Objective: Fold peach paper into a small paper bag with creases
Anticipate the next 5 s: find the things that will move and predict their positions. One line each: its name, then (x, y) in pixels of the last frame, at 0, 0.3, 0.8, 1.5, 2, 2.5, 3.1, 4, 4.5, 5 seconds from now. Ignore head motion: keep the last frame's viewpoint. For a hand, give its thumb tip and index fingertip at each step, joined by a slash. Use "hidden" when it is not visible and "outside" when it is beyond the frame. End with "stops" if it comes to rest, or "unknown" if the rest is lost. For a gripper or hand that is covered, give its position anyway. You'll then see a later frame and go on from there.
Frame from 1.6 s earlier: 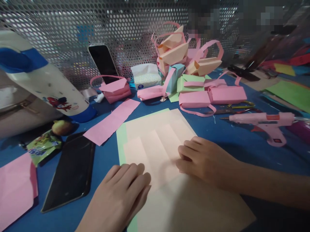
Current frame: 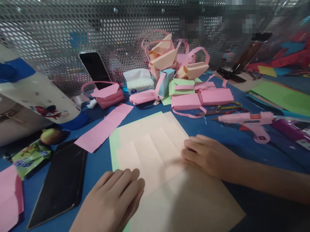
creased peach paper sheet: (153, 158) (154, 156) (158, 158) (155, 158) (153, 158) (153, 156) (153, 159) (154, 157) (155, 152) (154, 151)
left hand: (138, 186)/(141, 184) (139, 187)/(141, 186) (136, 189)/(137, 185) (129, 199)/(146, 182) unknown
right hand: (184, 157)/(187, 160) (193, 150)/(191, 153) (199, 149)/(196, 155) (191, 162)/(189, 163) (204, 187)/(182, 174) (208, 176)/(183, 173) (179, 166)/(185, 168) (177, 166)/(182, 169) (180, 165)/(183, 166) (181, 164)/(185, 167)

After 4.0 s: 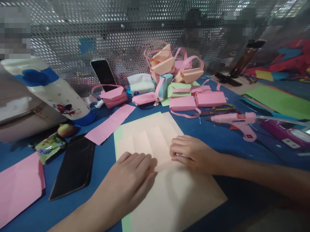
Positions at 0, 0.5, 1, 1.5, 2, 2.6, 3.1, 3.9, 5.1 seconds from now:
creased peach paper sheet: (151, 150) (153, 145) (152, 145) (152, 148) (151, 147) (151, 150) (149, 160) (148, 165) (147, 149)
left hand: (153, 170)/(153, 172) (168, 159)/(165, 164) (168, 158)/(165, 164) (166, 171)/(172, 166) (163, 169)/(174, 165) (165, 186)/(180, 173) outside/(141, 189) (128, 193)/(132, 190) (134, 164)/(140, 166)
right hand: (171, 157)/(175, 161) (173, 157)/(177, 158) (174, 156)/(179, 159) (182, 163)/(174, 161) (211, 156)/(190, 155) (183, 201)/(166, 163) (189, 207)/(170, 163) (160, 218)/(144, 190) (152, 195)/(140, 180)

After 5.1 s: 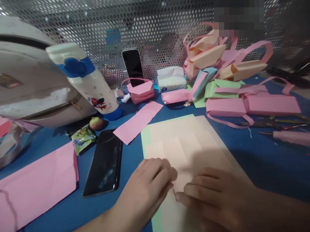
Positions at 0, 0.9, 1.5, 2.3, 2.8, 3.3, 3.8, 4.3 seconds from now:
right hand: (200, 231)/(178, 200) (195, 218)/(176, 196) (193, 223)/(177, 201) (195, 230)/(177, 204) (194, 225)/(173, 202) (195, 225)/(177, 203) (198, 222)/(181, 204) (195, 222)/(181, 205)

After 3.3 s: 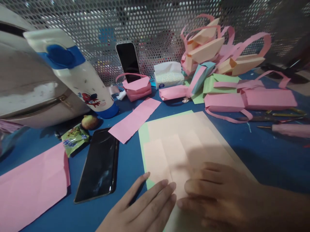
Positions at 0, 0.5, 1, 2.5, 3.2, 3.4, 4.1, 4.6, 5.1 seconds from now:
creased peach paper sheet: (184, 161) (185, 162) (184, 162) (191, 171) (175, 175) (171, 170) (169, 166) stops
left hand: (159, 225)/(176, 201) (158, 230)/(178, 203) outside/(177, 199) (234, 231)/(238, 212) (197, 221)/(207, 209) (192, 219)/(206, 205) (193, 223)/(205, 201) (192, 221)/(206, 199) (190, 218)/(205, 197)
right hand: (200, 227)/(179, 203) (203, 223)/(184, 205) (199, 223)/(183, 205) (241, 194)/(223, 184) (222, 199)/(214, 198) (206, 187)/(211, 185) (193, 172)/(202, 175) (194, 172)/(201, 175) (196, 168)/(194, 169)

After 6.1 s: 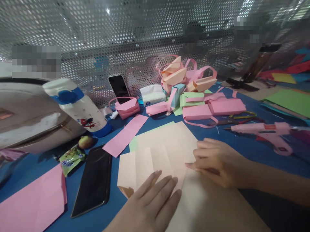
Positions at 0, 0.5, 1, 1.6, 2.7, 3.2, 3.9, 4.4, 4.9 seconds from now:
creased peach paper sheet: (153, 170) (155, 173) (154, 171) (170, 176) (170, 193) (169, 192) (166, 202) (175, 229) (173, 197)
left hand: (169, 210)/(180, 193) (166, 208)/(181, 192) (166, 208)/(179, 191) (166, 208)/(183, 193) (153, 207)/(145, 170) (156, 196)/(152, 167) (142, 181)/(144, 161) (167, 179)/(145, 198) (152, 173)/(159, 166)
right hand: (194, 167)/(191, 171) (195, 198)/(179, 194) (197, 168)/(198, 174) (198, 153)/(190, 156) (200, 195)/(194, 202) (172, 163)/(173, 170) (152, 159)/(153, 162) (165, 168)/(166, 171) (181, 148)/(181, 146)

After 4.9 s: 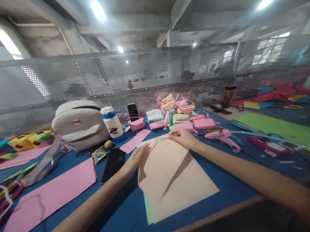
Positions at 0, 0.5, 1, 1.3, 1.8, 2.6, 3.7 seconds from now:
creased peach paper sheet: (161, 164) (161, 164) (164, 175) (163, 175) (158, 168) (173, 178) (174, 177)
left hand: (151, 144)/(155, 150) (150, 158)/(144, 166) (151, 159)/(147, 169) (151, 159)/(147, 168) (146, 154)/(149, 156) (160, 175)/(169, 165) (168, 183)/(173, 164)
right hand: (166, 139)/(168, 140) (165, 145)/(167, 143) (164, 153)/(169, 153) (163, 151)/(168, 153) (166, 154)/(163, 144) (171, 161)/(170, 163) (180, 167)/(170, 164)

